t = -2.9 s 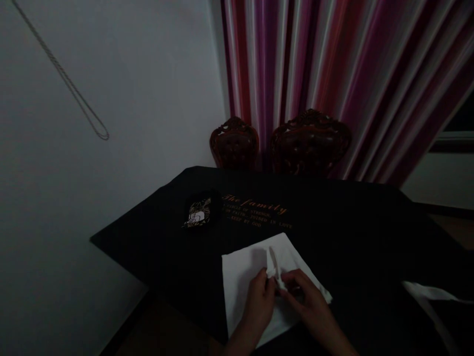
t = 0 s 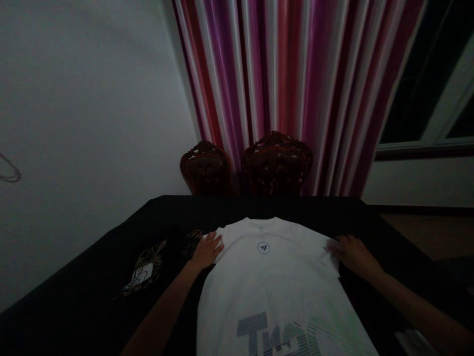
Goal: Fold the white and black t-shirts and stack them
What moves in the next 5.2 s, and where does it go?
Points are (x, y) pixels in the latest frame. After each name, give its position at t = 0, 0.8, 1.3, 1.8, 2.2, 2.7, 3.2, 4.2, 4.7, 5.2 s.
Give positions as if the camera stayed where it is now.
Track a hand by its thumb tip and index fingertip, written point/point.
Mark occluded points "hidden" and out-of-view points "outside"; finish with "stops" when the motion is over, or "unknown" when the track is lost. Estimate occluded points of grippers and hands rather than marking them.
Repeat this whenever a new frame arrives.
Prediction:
white t-shirt with Track print: (273, 297) (284, 327) (298, 334) (285, 346) (284, 330) (283, 326) (283, 352) (264, 325) (249, 323) (242, 316)
right hand: (331, 246)/(335, 243) (337, 241)/(336, 239) (350, 231)/(350, 229) (320, 233)/(321, 226) (218, 259)/(216, 248) (214, 253)/(215, 241) (340, 239)/(344, 232) (269, 201)/(272, 200) (221, 226)/(224, 224) (236, 233)/(235, 229)

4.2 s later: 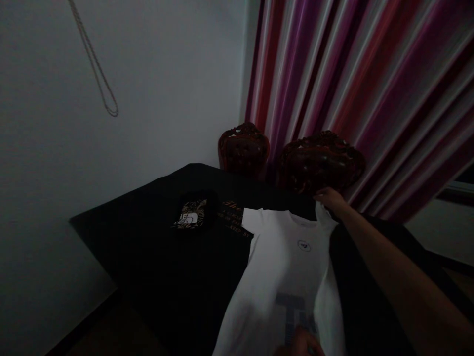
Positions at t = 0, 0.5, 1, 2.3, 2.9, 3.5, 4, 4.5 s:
white t-shirt with Track print: (289, 289) (273, 285) (272, 277) (267, 257) (268, 291) (270, 307) (267, 300) (275, 314)
right hand: (313, 196)/(315, 196) (254, 204)/(257, 203) (270, 214)/(269, 210) (265, 225)/(276, 216) (294, 228)/(294, 223) (307, 283)/(298, 270) unknown

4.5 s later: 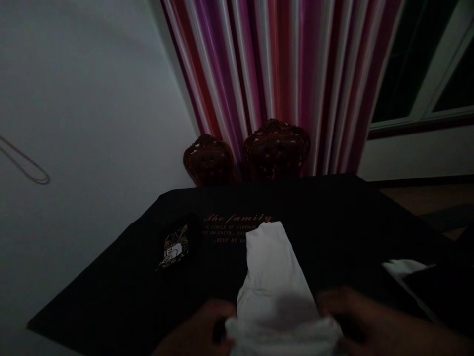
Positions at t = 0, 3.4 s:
white t-shirt with Track print: (276, 302) (424, 280)
black t-shirt with gold and white print: (176, 244) (263, 290)
left hand: (235, 312)/(237, 299) (217, 323)/(236, 303)

